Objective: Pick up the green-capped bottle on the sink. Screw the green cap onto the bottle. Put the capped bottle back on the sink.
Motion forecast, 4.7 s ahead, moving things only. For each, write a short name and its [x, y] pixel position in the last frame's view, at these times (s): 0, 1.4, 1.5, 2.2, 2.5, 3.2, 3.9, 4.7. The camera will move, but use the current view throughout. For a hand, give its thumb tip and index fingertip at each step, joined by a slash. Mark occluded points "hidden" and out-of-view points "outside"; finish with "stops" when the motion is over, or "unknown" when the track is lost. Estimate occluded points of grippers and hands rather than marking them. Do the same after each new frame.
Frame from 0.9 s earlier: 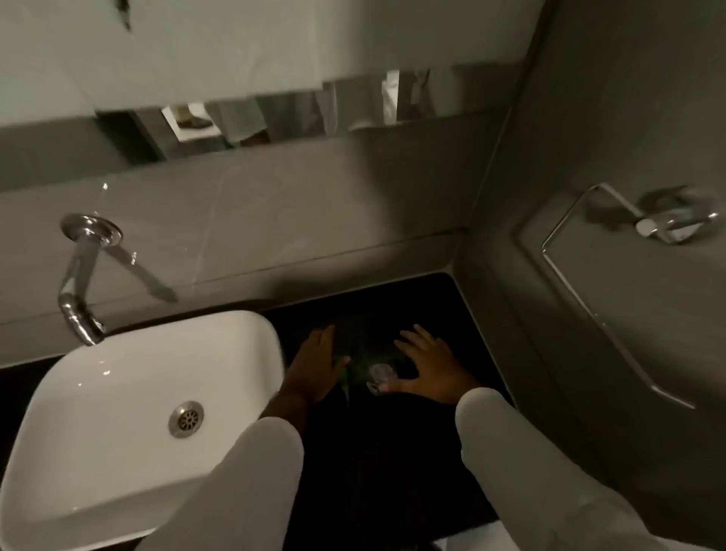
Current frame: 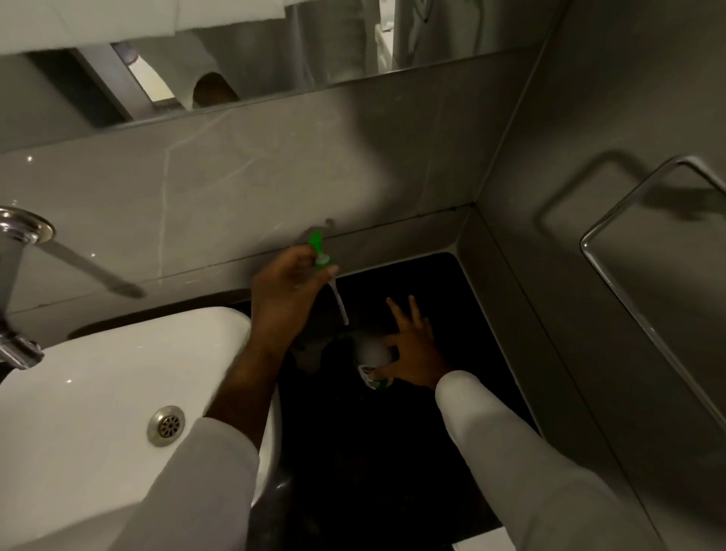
green pump cap with tube: [322, 259] [375, 331] [375, 333] [378, 338] [376, 334] [386, 335] [385, 340] [382, 341]
left hand: [337, 271]/[327, 256] [373, 344]/[373, 332] [372, 350]/[376, 336] [381, 350]/[380, 339] [381, 348]/[372, 334] [382, 352]/[380, 333] [380, 354]/[395, 333] [374, 353]/[374, 321]
right hand: [367, 371]/[377, 356] [372, 370]/[375, 343] [373, 370]/[376, 340] [375, 372]/[379, 334] [375, 371]/[380, 334] [379, 373]/[382, 335] [379, 375]/[384, 333] [379, 375]/[380, 345]

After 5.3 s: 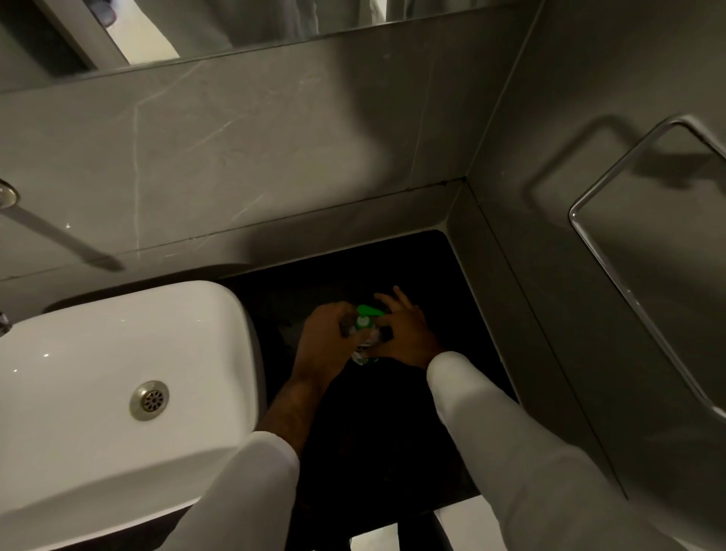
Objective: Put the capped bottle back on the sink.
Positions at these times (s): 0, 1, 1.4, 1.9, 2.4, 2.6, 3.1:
green pump cap with tube: [365, 317] [363, 317] [362, 317] [365, 317] [365, 317] [363, 323] [365, 334]
left hand: [373, 330]/[360, 328] [376, 329]/[369, 321] [360, 331]/[363, 311] [360, 329]/[368, 311] [369, 315]/[371, 305] [370, 314]/[357, 314] [371, 323]/[354, 330]
right hand: [364, 351]/[369, 313] [363, 351]/[365, 318] [363, 351]/[366, 312] [367, 350]/[364, 317] [364, 351]/[364, 319] [363, 352]/[364, 317] [359, 358]/[361, 329]

